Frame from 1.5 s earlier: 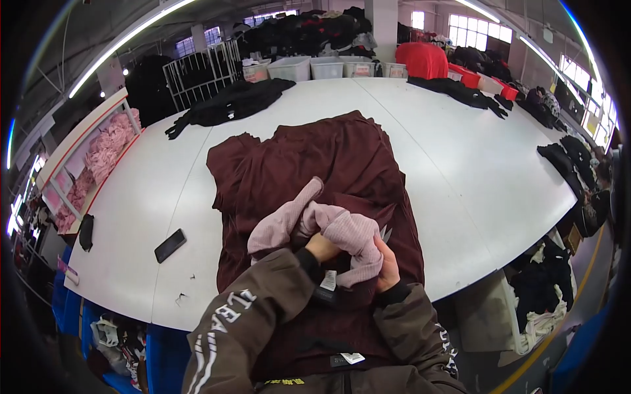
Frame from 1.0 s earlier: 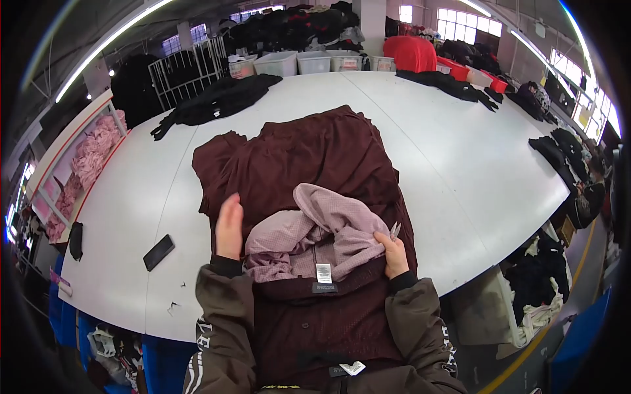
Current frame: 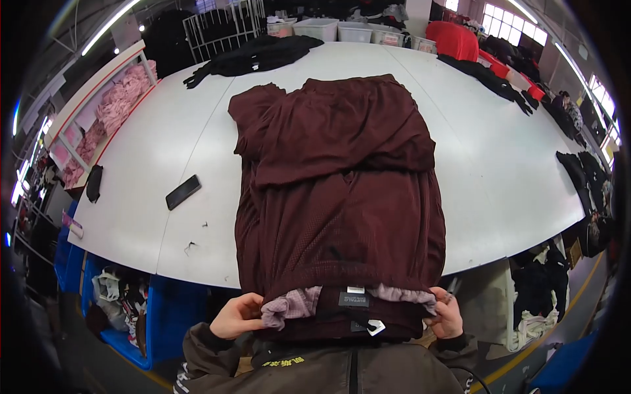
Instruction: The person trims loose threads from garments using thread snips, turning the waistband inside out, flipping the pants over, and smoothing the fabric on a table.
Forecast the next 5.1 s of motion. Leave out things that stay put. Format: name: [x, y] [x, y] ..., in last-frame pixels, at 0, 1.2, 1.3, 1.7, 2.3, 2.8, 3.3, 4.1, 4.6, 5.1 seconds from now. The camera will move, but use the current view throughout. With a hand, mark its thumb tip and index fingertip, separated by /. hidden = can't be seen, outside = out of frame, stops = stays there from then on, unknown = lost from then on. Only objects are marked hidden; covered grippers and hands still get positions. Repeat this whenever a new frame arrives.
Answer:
metal thread snips: [451, 290] [451, 235] [451, 235] [472, 261] hidden hidden hidden [454, 222] [447, 252] [480, 299]
maroon checked pants: [340, 222] [336, 219] [336, 224] [345, 229] [352, 238] [348, 232] [358, 214] hidden hidden hidden
maroon checked pants: [335, 128] [335, 128] [335, 128] [335, 128] [335, 128] [335, 128] [345, 129] [337, 206] [339, 242] [348, 247]
left hand: [265, 323]/[268, 308] [223, 195]/[223, 208] [224, 198]/[224, 212] [218, 239]/[227, 248] [252, 327]/[253, 321] [344, 340]/[372, 301] [294, 104]/[288, 104] [271, 247]/[280, 236] [296, 329]/[297, 310] [246, 329]/[248, 317]
right hand: [427, 309]/[427, 290] [441, 236]/[436, 235] [439, 237]/[434, 236] [455, 271]/[452, 267] [438, 323]/[439, 326] [407, 257]/[389, 254] [385, 218]/[381, 216] [435, 222]/[433, 213] [423, 253]/[421, 235] [466, 310]/[455, 306]

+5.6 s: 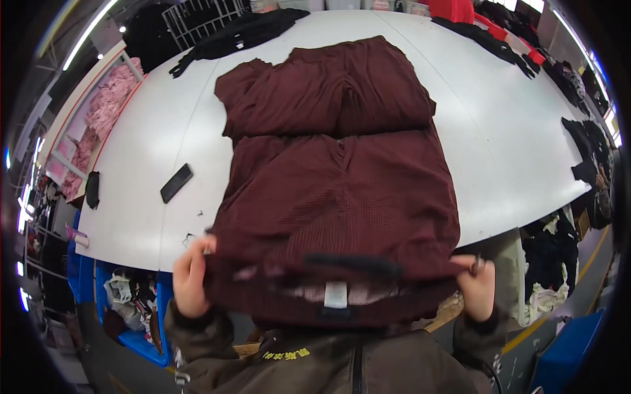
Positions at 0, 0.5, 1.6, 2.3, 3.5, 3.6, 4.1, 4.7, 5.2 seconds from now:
metal thread snips: [475, 266] [458, 177] [357, 125] [383, 91] [447, 168] [445, 167] [452, 197] [460, 253] [414, 195]
maroon checked pants: [340, 217] [340, 183] [330, 154] [331, 137] [364, 153] [364, 155] [358, 162] [338, 222] [324, 190]
left hand: [212, 258]/[225, 254] [264, 192]/[270, 187] [291, 145]/[298, 125] [333, 170]/[328, 162] [301, 70]/[319, 53] [264, 73]/[277, 59] [306, 158]/[307, 149] [263, 304]/[260, 264] [222, 169]/[246, 160]
right hand: [456, 272]/[448, 260] [448, 173]/[445, 172] [341, 131]/[342, 139] [368, 92]/[366, 96] [436, 163]/[426, 153] [432, 158]/[422, 151] [418, 170]/[411, 163] [438, 262]/[433, 241] [333, 227]/[324, 201]

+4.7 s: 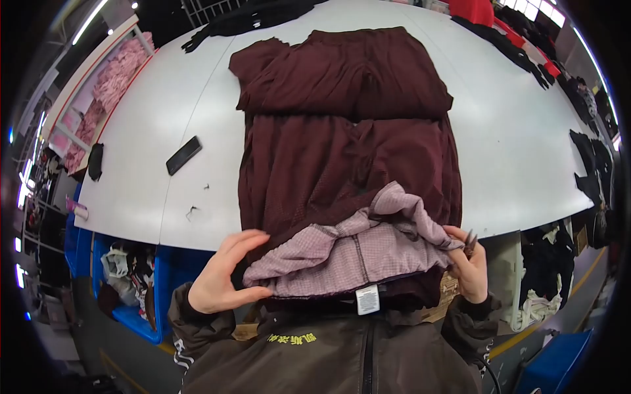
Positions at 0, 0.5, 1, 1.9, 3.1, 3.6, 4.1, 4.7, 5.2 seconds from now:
metal thread snips: [469, 244] [433, 181] [373, 105] [398, 183] hidden [472, 202] [486, 225] [455, 289] [421, 283]
maroon checked pants: [353, 202] [338, 169] [331, 166] [347, 178] [353, 198] [344, 196] [334, 198] [359, 198] [354, 187]
left hand: [272, 281]/[273, 238] [239, 138]/[265, 131] [237, 137]/[261, 132] [253, 232]/[269, 222] [257, 165]/[254, 179] [211, 139]/[217, 160] [203, 146]/[214, 162] [231, 264]/[223, 239] [248, 252]/[243, 230]
right hand: [448, 251]/[445, 230] [351, 205]/[345, 177] [336, 132]/[337, 129] [391, 194]/[394, 211] [478, 222]/[476, 217] [458, 205]/[459, 195] [472, 222]/[468, 223] [449, 284]/[456, 277] [418, 289]/[423, 268]

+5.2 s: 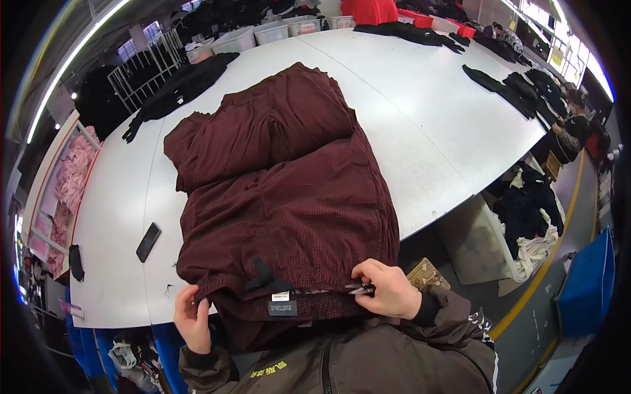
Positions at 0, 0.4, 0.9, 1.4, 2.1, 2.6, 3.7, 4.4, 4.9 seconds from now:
metal thread snips: [361, 289] hidden hidden hidden hidden hidden hidden [383, 216] [347, 172]
maroon checked pants: [291, 227] [271, 252] [292, 303] stops
maroon checked pants: [264, 126] [264, 126] [264, 126] [265, 130] [269, 130] [266, 125] [284, 143] [290, 238] [278, 218]
left hand: [209, 306]/[199, 289] [184, 344]/[180, 337] [211, 219]/[201, 199] [197, 130]/[195, 135] [208, 150]/[203, 149] [205, 148]/[203, 150] [233, 135]/[225, 139] [212, 312]/[205, 304] [181, 291]/[180, 281]
right hand: [361, 294]/[355, 276] [412, 295]/[404, 279] [318, 190]/[315, 181] [308, 195]/[308, 195] [309, 190]/[311, 190] [309, 188]/[310, 190] [311, 181]/[311, 184] [382, 228]/[380, 207] [329, 194]/[327, 181]

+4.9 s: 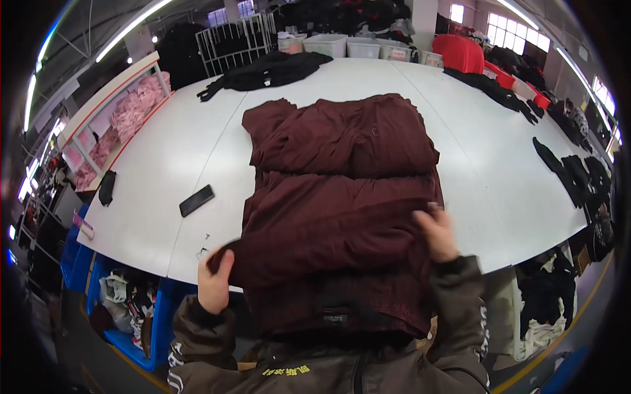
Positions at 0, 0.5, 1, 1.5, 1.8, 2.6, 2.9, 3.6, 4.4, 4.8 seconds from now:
metal thread snips: [434, 209] [462, 295] [485, 269] [382, 229] [366, 230] [368, 223] [369, 220] [382, 223] [380, 230] [383, 229]
maroon checked pants: [335, 227] [348, 238] [360, 233] [353, 225] [345, 222] [345, 222] [344, 220] [348, 223] stops
left hand: [238, 263]/[239, 252] [320, 263]/[322, 239] [367, 257]/[372, 249] [354, 225]/[351, 224] [349, 222]/[346, 224] [336, 212]/[335, 215] [342, 229]/[347, 229] [358, 244]/[360, 236] [351, 238]/[345, 234] [359, 241]/[355, 243]
right hand: [413, 223]/[413, 211] [444, 294]/[446, 291] [466, 260]/[466, 258] [389, 232]/[393, 222] [368, 235]/[376, 231] [366, 224]/[371, 220] [366, 227]/[365, 228] [372, 236]/[369, 235] [371, 237]/[367, 242] [372, 238]/[367, 242]

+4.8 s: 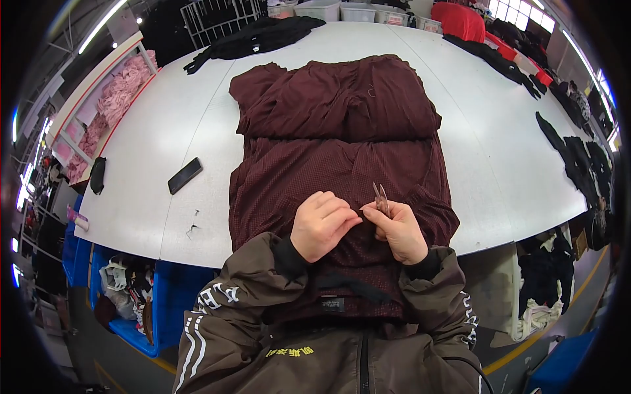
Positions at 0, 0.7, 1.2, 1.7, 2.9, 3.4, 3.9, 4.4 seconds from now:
metal thread snips: [382, 200] [359, 218] [424, 202] hidden [476, 209] [417, 169] [374, 144] [377, 145]
maroon checked pants: [343, 197] [342, 195] [338, 203] [335, 228] [347, 199] [365, 166] [358, 173] [355, 171]
left hand: [355, 214]/[350, 216] [343, 207]/[341, 209] [280, 213]/[276, 207] [233, 310]/[241, 305] [278, 206]/[277, 199] [308, 121]/[317, 122] [364, 96]/[392, 86] [349, 141]/[382, 134]
right hand: [369, 210]/[364, 214] [371, 224]/[373, 214] [427, 213]/[427, 203] [442, 314]/[439, 291] [455, 211]/[454, 200] [391, 153]/[391, 135] [366, 147]/[363, 142] [366, 146]/[363, 141]

